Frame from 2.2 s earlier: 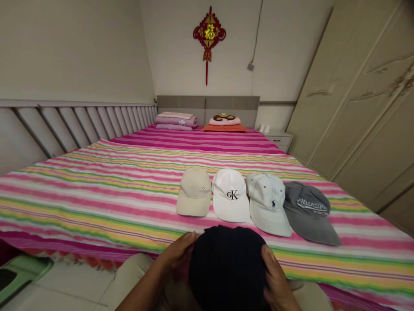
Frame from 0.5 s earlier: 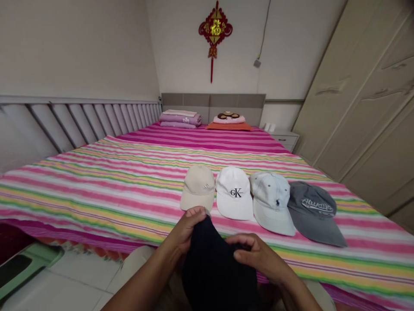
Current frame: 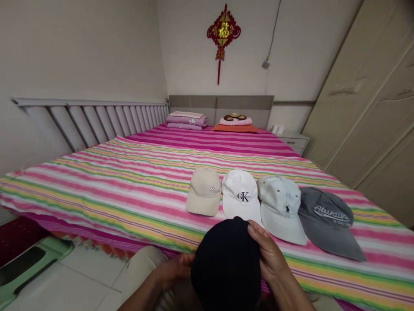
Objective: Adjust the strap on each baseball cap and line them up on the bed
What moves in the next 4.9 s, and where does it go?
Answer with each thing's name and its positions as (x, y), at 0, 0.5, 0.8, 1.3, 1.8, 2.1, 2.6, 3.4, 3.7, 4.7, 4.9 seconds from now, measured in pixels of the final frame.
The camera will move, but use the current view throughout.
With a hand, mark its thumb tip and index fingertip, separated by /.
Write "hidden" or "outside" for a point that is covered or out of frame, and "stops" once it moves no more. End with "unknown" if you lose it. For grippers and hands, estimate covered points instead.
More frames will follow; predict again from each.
navy baseball cap: (226, 263) (168, 203) (159, 171) (168, 188) stops
beige baseball cap: (204, 190) (204, 190) (204, 190) (204, 190) (203, 188) (209, 204) (229, 263) (232, 295) (233, 299) (231, 293) (231, 287)
left hand: (199, 272)/(202, 267) (150, 210)/(152, 198) (148, 188)/(151, 183) (154, 192)/(152, 191) (197, 206)/(197, 202) (202, 239)/(199, 228) unknown
right hand: (245, 228)/(243, 227) (239, 231)/(238, 227) (235, 242)/(234, 242) (235, 244)/(233, 244) (234, 244)/(232, 245) (246, 231)/(235, 229) (262, 249)/(252, 232) (257, 253)/(246, 251) (241, 248)/(246, 257) (242, 237)/(248, 246) (255, 226)/(261, 233)

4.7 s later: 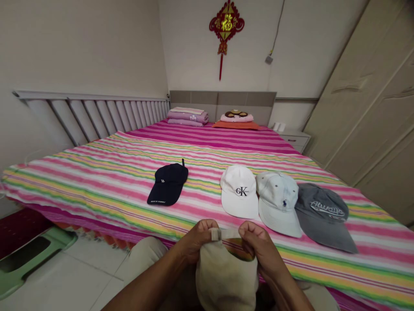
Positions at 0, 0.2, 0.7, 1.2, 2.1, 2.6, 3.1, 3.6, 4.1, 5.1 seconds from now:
beige baseball cap: (226, 275) (227, 269) (241, 267) (233, 250) (168, 180) stops
white CK baseball cap: (239, 190) (239, 190) (239, 190) (239, 190) (239, 190) (239, 190) (221, 211) (232, 264) (236, 269) (233, 257)
left hand: (221, 234)/(214, 235) (214, 226)/(209, 228) (200, 280)/(209, 268) (204, 263)/(210, 251) (150, 183)/(153, 184) (164, 207)/(164, 203) (192, 194)/(201, 195) (219, 231)/(219, 226) (226, 231)/(225, 232) (201, 228)/(210, 227)
right hand: (239, 228)/(244, 236) (252, 217)/(257, 225) (258, 202)/(260, 211) (270, 188)/(270, 197) (247, 227)/(248, 230) (249, 211)/(253, 211) (242, 240)/(239, 232) (252, 229)/(249, 235) (246, 224)/(249, 234) (261, 206)/(261, 213)

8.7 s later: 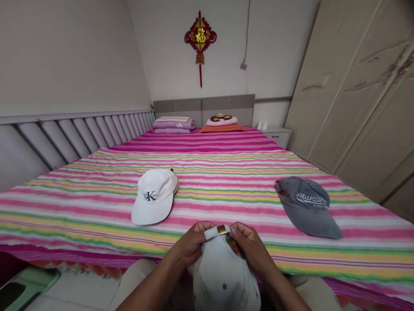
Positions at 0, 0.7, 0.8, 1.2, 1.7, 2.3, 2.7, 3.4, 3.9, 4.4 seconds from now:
pale blue Polo baseball cap: (224, 276) (224, 282) (224, 283) (222, 277) (220, 276) (218, 271) (214, 253) (213, 241) (184, 203) (154, 185)
left hand: (218, 233)/(219, 233) (219, 239)/(216, 237) (218, 238)/(217, 239) (207, 227)/(207, 234) (207, 228)/(206, 233) (203, 216)/(204, 223) (195, 209)/(200, 205) (186, 255)/(188, 255) (164, 216)/(163, 203) (138, 199)/(140, 192)
right hand: (230, 225)/(232, 239) (229, 226)/(234, 238) (228, 228)/(234, 239) (236, 219)/(242, 232) (231, 217)/(238, 231) (237, 217)/(237, 225) (234, 211)/(236, 212) (235, 213)/(235, 212) (253, 212)/(255, 214) (252, 216)/(254, 216)

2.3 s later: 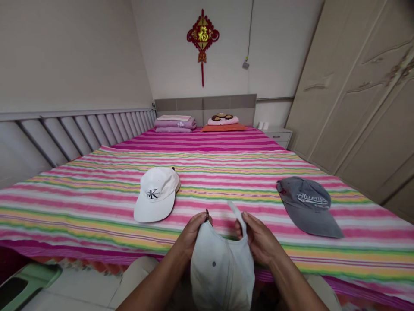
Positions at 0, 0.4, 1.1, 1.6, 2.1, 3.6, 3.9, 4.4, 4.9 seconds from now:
pale blue Polo baseball cap: (222, 268) (218, 251) (216, 240) (188, 202) (157, 184) (155, 187) stops
gray Always baseball cap: (309, 204) (309, 204) (309, 204) (309, 204) (309, 204) (228, 228) (225, 237) (218, 274) (216, 266)
left hand: (206, 214)/(207, 221) (198, 207)/(203, 203) (188, 253)/(190, 253) (166, 214)/(165, 201) (141, 197)/(142, 190) (204, 212)/(207, 208) (199, 209)/(216, 211) (211, 230)/(227, 246) (209, 255)/(208, 253)
right hand: (240, 216)/(240, 224) (237, 210)/(239, 211) (237, 212)/(237, 211) (255, 212)/(257, 214) (253, 215)/(256, 216) (248, 263)/(244, 251) (242, 288)/(236, 275) (233, 284)/(228, 280) (235, 285)/(231, 281)

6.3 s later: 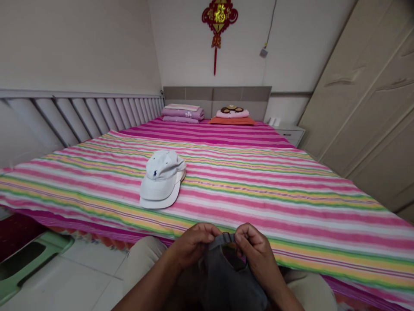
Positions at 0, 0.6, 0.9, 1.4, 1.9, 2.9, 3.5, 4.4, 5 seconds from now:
gray Always baseball cap: (232, 276) (230, 278) (225, 276) (221, 270) (220, 255) (220, 241) (225, 245) (220, 224) (219, 227)
left hand: (214, 240)/(222, 239) (221, 237)/(220, 238) (223, 235)/(220, 236) (225, 230)/(223, 235) (225, 225)/(223, 228) (220, 215)/(220, 218) (219, 216)/(216, 216) (201, 183)/(201, 183) (202, 223)/(195, 214)
right hand: (236, 232)/(237, 241) (231, 233)/(231, 239) (230, 237)/(223, 231) (234, 233)/(227, 234) (230, 225)/(224, 220) (228, 208)/(228, 214) (231, 210)/(234, 222) (237, 202)/(241, 210) (236, 221)/(238, 223)

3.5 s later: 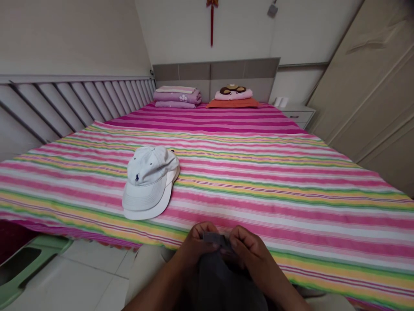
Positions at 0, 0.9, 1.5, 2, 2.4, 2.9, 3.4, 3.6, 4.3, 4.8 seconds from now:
white CK baseball cap: (148, 213) (148, 213) (148, 213) (148, 213) (148, 213) (148, 213) (148, 213) (148, 213) (152, 210) (155, 206)
pale blue Polo baseball cap: (148, 175) (148, 175) (148, 175) (148, 175) (148, 175) (148, 175) (148, 175) (148, 175) (152, 205) (153, 204)
gray Always baseball cap: (225, 278) (220, 233) (219, 237) (220, 238) (187, 181) (144, 169) (141, 178) (144, 179) (147, 173) (149, 172)
left hand: (217, 244)/(214, 238) (196, 183)/(197, 184) (198, 237)/(190, 223) (196, 253)/(205, 245) (161, 167)/(165, 164) (124, 173)/(127, 165) (120, 188)/(120, 185) (124, 194)/(116, 191) (137, 198)/(139, 196) (141, 197)/(141, 193)
right hand: (232, 233)/(238, 246) (240, 210)/(245, 219) (239, 232)/(242, 234) (237, 232)/(236, 227) (243, 228)/(240, 229) (240, 229)/(240, 233) stops

